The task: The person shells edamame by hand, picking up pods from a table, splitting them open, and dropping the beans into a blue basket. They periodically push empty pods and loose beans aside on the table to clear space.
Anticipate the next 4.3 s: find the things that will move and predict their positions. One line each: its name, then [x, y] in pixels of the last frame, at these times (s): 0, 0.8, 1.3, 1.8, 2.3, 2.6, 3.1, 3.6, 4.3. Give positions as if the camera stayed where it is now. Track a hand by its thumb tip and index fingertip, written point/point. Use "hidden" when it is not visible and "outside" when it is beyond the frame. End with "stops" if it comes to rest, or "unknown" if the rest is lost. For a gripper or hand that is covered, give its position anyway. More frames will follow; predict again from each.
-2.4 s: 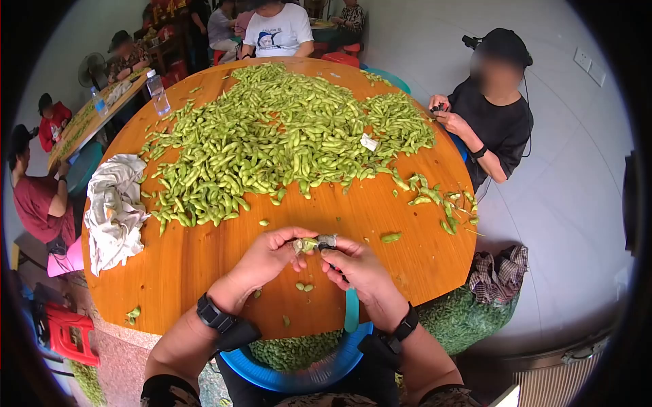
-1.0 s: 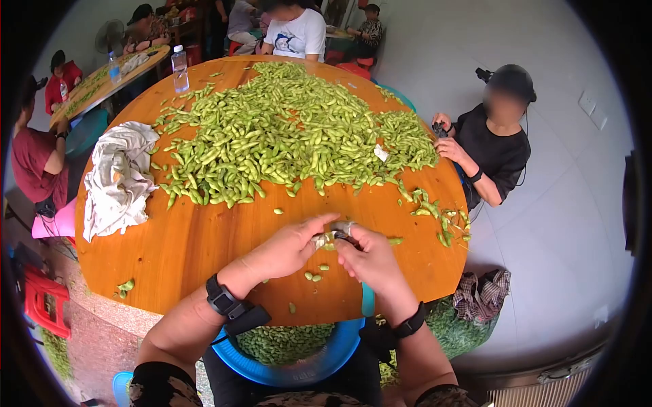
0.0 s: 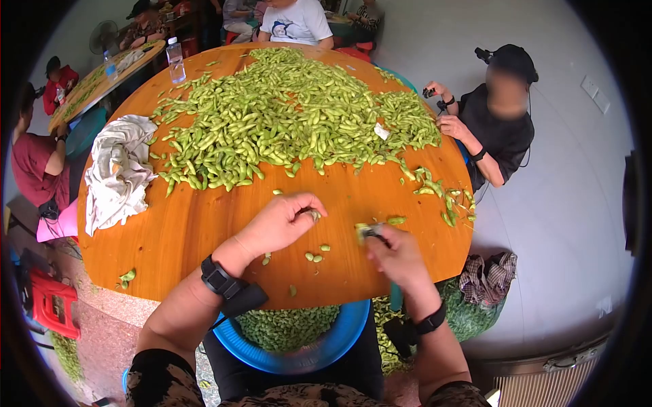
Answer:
small knife with teal handle: [394, 285] [379, 277] [369, 272] [358, 273] [354, 272] [353, 269] [354, 277] [413, 277] [371, 270]
green edamame pod: [362, 231] [391, 228] hidden hidden hidden hidden hidden hidden hidden
green edamame pod: hidden hidden [329, 210] [325, 217] [322, 217] [323, 215] [322, 217] [378, 222] hidden
left hand: [312, 217]/[320, 214] [285, 179]/[291, 171] [328, 216]/[332, 203] [320, 223]/[329, 211] [319, 221]/[326, 212] [321, 219]/[327, 213] [321, 218]/[325, 209] [275, 217]/[280, 211] [321, 212]/[330, 200]
right hand: [368, 240]/[367, 243] [404, 255]/[405, 249] [348, 225]/[338, 226] [339, 226]/[330, 222] [333, 223]/[326, 219] [333, 220]/[327, 219] [332, 225]/[327, 224] [391, 231]/[389, 230] [348, 222]/[343, 226]

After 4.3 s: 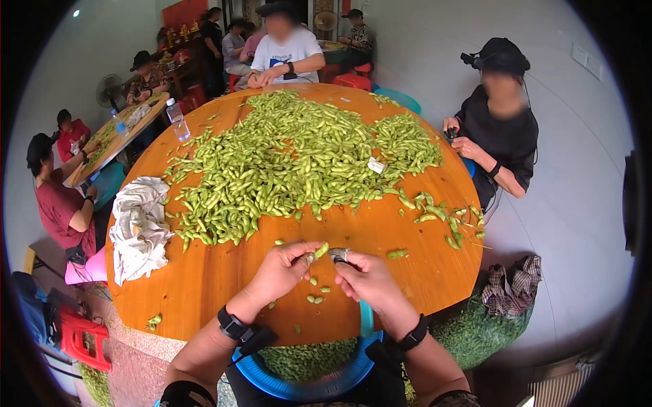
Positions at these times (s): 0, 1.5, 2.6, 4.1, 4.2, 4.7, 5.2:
small knife with teal handle: [365, 308] [345, 316] [348, 317] [393, 316] [375, 314] [354, 317] [345, 319]
green edamame pod: [321, 251] [318, 264] [319, 263] [380, 246] stops
green edamame pod: hidden hidden hidden hidden [294, 248] [323, 259] [314, 261]
left hand: [314, 259]/[322, 247] [310, 267]/[320, 250] [310, 263]/[313, 256] [268, 240]/[266, 234] [292, 253]/[295, 247] [308, 271]/[322, 249] [308, 271]/[312, 257]
right hand: [339, 266]/[336, 270] [325, 269]/[319, 274] [322, 271]/[315, 270] [372, 275]/[365, 271] [351, 274]/[343, 274] [328, 275]/[326, 281] [321, 276]/[314, 271]

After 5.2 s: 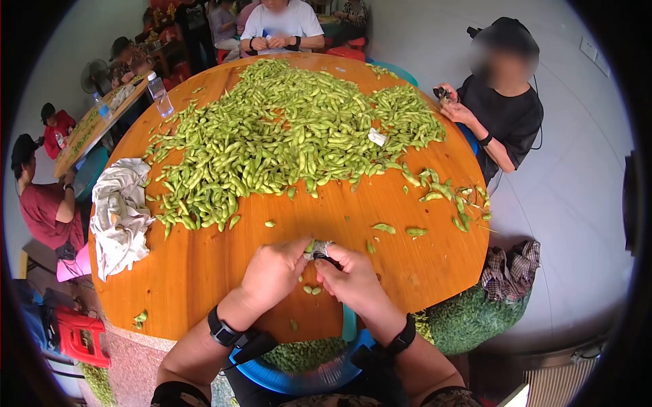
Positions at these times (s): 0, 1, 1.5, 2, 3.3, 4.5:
small knife with teal handle: [348, 313] [353, 315] [353, 320] [358, 316] [359, 321] [354, 326]
green edamame pod: [311, 247] [314, 252] [311, 254] [328, 251] [359, 251] [359, 251]
green edamame pod: hidden hidden hidden hidden [325, 256] [310, 261]
left hand: [304, 258]/[308, 242] [306, 260]/[318, 248] [306, 253]/[315, 246] [295, 264]/[307, 255] [319, 259]/[329, 249] [303, 263]/[306, 255]
right hand: [319, 264]/[312, 259] [324, 268]/[317, 266] [320, 269]/[312, 262] [341, 266]/[332, 255] [336, 270]/[328, 272] [323, 279]/[316, 271]

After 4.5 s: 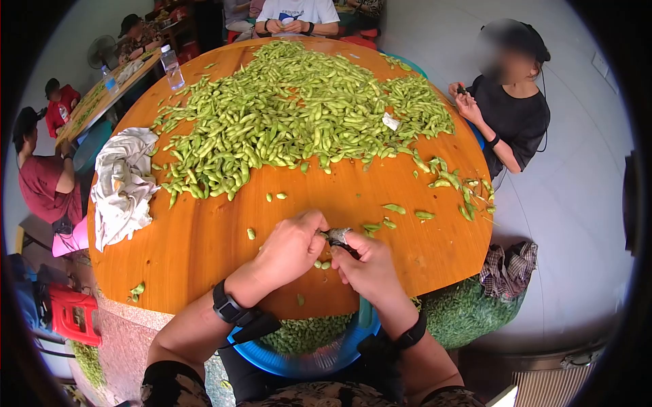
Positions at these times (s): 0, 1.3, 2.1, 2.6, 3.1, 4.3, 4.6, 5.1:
small knife with teal handle: [364, 303] [432, 279] [429, 283] [428, 283] [431, 285] [375, 289] [375, 287] [381, 287]
left hand: [316, 235]/[319, 227] [258, 223]/[254, 202] [348, 340]/[358, 334] [296, 241]/[294, 233] [261, 199]/[258, 192] [329, 233]/[344, 210] [328, 234]/[342, 214] [332, 224]/[342, 213]
right hand: [335, 252]/[328, 245] [414, 230]/[408, 233] [413, 234]/[412, 240] [412, 236]/[408, 237] [412, 240]/[406, 239] [346, 238]/[341, 235] [347, 234]/[342, 230] [352, 231]/[344, 229]

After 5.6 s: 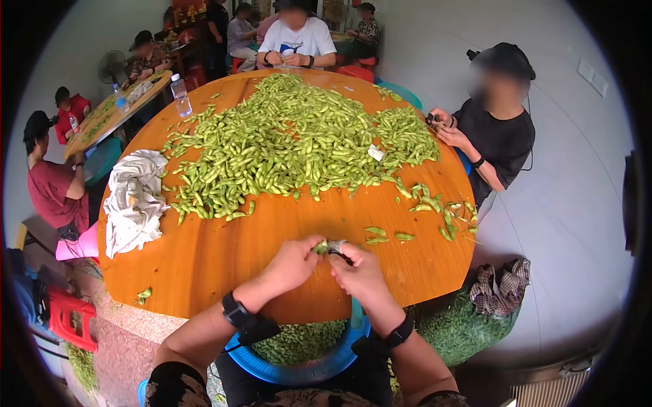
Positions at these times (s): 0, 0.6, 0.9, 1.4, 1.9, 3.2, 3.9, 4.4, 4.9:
small knife with teal handle: [356, 304] [407, 301] [404, 304] [342, 287] [331, 285] [326, 283] [367, 286] [362, 302] [338, 295]
green edamame pod: [321, 247] [375, 241] [375, 241] hidden hidden hidden hidden hidden hidden
green edamame pod: hidden hidden hidden [307, 230] [304, 227] [297, 227] [342, 230] [360, 233] [360, 233]
left hand: [312, 253]/[323, 248] [278, 190]/[280, 184] [276, 207]/[275, 204] [304, 239]/[312, 225] [300, 237]/[310, 224] [291, 227]/[307, 221] [293, 238]/[304, 230] [302, 236]/[299, 231] [308, 241]/[316, 224]
right hand: [331, 258]/[326, 256] [394, 259]/[387, 255] [386, 261]/[384, 258] [318, 242]/[313, 244] [312, 236]/[307, 238] [306, 235]/[302, 236] [354, 237]/[348, 233] [341, 253]/[341, 258] [325, 245]/[319, 249]

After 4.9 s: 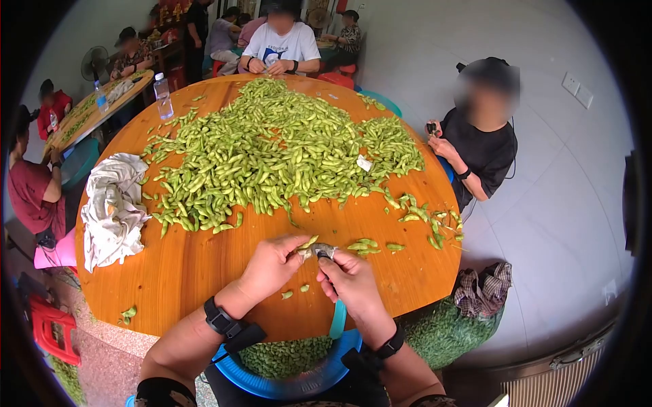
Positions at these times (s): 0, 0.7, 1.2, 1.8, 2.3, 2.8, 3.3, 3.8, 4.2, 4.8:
left hand: [304, 255]/[311, 238] [303, 258]/[313, 242] [303, 259]/[311, 252] [306, 250]/[309, 244] [301, 254]/[307, 228] [296, 257]/[306, 234] [300, 249]/[311, 240] [296, 241]/[311, 240] [293, 243]/[304, 241] [306, 246]/[312, 242]
right hand: [323, 259]/[317, 263] [323, 256]/[317, 261] [317, 259]/[312, 261] [325, 253]/[319, 253] [313, 254]/[310, 259] [311, 257]/[308, 259] [316, 253]/[309, 256] [316, 251]/[311, 252] [311, 255]/[306, 255] [323, 245]/[319, 244]

